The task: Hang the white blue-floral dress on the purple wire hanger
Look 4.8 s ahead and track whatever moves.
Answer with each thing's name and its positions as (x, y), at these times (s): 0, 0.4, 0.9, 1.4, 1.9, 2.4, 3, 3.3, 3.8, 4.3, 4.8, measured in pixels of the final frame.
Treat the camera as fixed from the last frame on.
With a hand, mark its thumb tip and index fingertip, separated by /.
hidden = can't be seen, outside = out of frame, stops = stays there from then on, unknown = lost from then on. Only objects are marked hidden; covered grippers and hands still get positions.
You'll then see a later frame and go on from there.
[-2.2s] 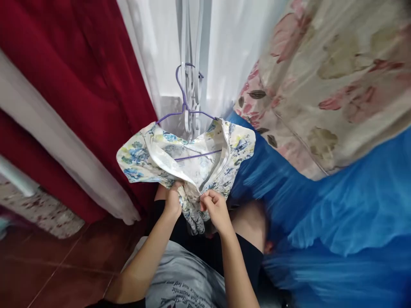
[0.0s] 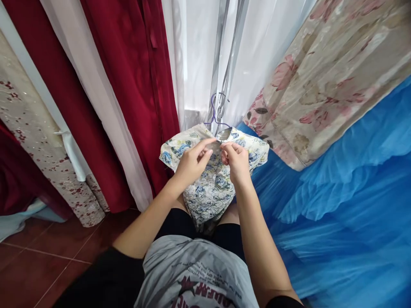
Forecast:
white blue-floral dress: (211, 181) (212, 178) (205, 165) (219, 205) (227, 216) (208, 178) (206, 173) (208, 177) (151, 208) (203, 171) (211, 180)
purple wire hanger: (216, 127) (216, 127) (216, 127) (216, 127) (216, 127) (216, 127) (216, 127) (211, 126) (143, 148) (228, 122) (225, 132)
left hand: (211, 152)/(218, 142) (218, 138)/(219, 138) (157, 150)/(158, 156) (219, 174)/(220, 173) (214, 207)/(206, 210) (187, 162)/(179, 166) (176, 121)/(175, 115) (182, 121)/(178, 127) (163, 102)/(171, 125) (192, 139)/(196, 146) (193, 182)/(190, 175)
right hand: (223, 142)/(223, 148) (220, 142)/(222, 148) (207, 175)/(207, 179) (213, 200)/(213, 190) (249, 198)/(248, 195) (229, 135)/(232, 136) (235, 137)/(233, 138) (246, 142)/(248, 147) (205, 168)/(202, 135) (250, 152)/(256, 139) (253, 159)/(258, 138)

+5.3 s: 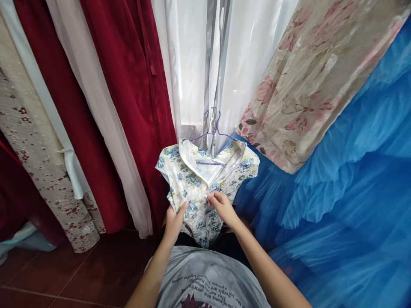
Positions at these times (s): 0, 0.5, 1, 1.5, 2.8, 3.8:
white blue-floral dress: (204, 192) (212, 181) (212, 186) (210, 178) (209, 206) (203, 185)
left hand: (185, 203)/(179, 195) (216, 210)/(218, 213) (210, 155)/(214, 149) unknown
right hand: (208, 195)/(210, 204) (223, 164)/(225, 170) (219, 147)/(220, 152) (212, 170)/(215, 175) (235, 183)/(234, 183) (224, 170)/(223, 165)

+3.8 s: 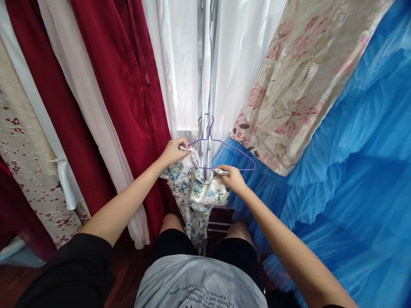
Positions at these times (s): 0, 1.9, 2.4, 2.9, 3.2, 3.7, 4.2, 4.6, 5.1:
white blue-floral dress: (199, 190) hidden (196, 191) (196, 194) (201, 195) (200, 189) (202, 182) (202, 189) (197, 186)
purple wire hanger: (213, 149) hidden hidden (202, 148) stops
right hand: (220, 174)/(219, 169) (231, 256)/(206, 224) (232, 225)/(223, 230) (208, 195)/(210, 203) (211, 202)/(213, 212) (206, 192)/(207, 200) (205, 146)/(205, 150) (205, 154)/(205, 160) (200, 179)/(200, 186)

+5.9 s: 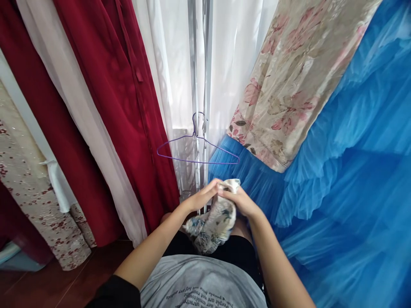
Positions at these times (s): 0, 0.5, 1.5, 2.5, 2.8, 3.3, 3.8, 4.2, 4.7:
white blue-floral dress: (215, 221) (210, 187) (197, 191) (194, 186) (196, 182) (201, 190) (201, 189) (196, 189) (206, 184)
purple wire hanger: (196, 146) (196, 146) (193, 142) (207, 146) (197, 138) (203, 145) stops
left hand: (222, 190)/(227, 190) (184, 185)/(179, 193) (173, 141)/(169, 147) (175, 147)/(187, 150) (176, 172)/(175, 169) (188, 204)/(186, 200) (183, 204)/(179, 198) (173, 212)/(165, 203) (207, 204)/(211, 202)
right hand: (218, 191)/(216, 189) (223, 150)/(224, 150) (232, 150)/(239, 159) (232, 169)/(236, 150) (221, 162)/(226, 138) (210, 188)/(212, 193) (204, 194)/(207, 195) (207, 193)/(209, 201) (210, 167)/(208, 172)

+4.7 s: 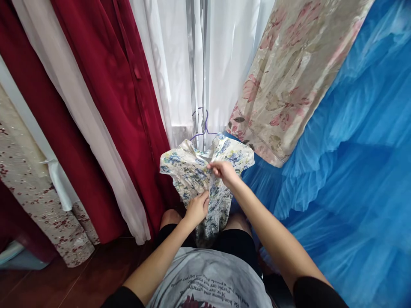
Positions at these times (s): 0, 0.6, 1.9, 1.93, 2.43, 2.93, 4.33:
white blue-floral dress: (207, 180) (206, 182) (230, 196) (230, 198) (228, 217) (195, 183) (203, 183)
left hand: (208, 200)/(211, 198) (204, 146)/(207, 147) (223, 173)/(224, 176) (227, 176)/(228, 178) (213, 210)/(207, 212) (165, 162)/(162, 162) (162, 152)/(162, 151)
right hand: (210, 163)/(208, 168) (208, 148)/(208, 154) (236, 194)/(236, 186) (232, 195)/(232, 189) (235, 191)/(232, 196) (215, 156)/(215, 159) unknown

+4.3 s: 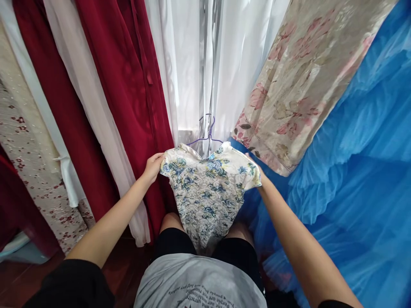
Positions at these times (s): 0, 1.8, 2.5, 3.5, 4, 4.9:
white blue-floral dress: (207, 188) (195, 188) (199, 190) (203, 180) (200, 167) (214, 191)
left hand: (168, 154)/(168, 154) (174, 195)/(190, 189) (180, 198)/(170, 192) (198, 167)/(198, 158) (182, 138)/(183, 140) (202, 185)/(205, 187)

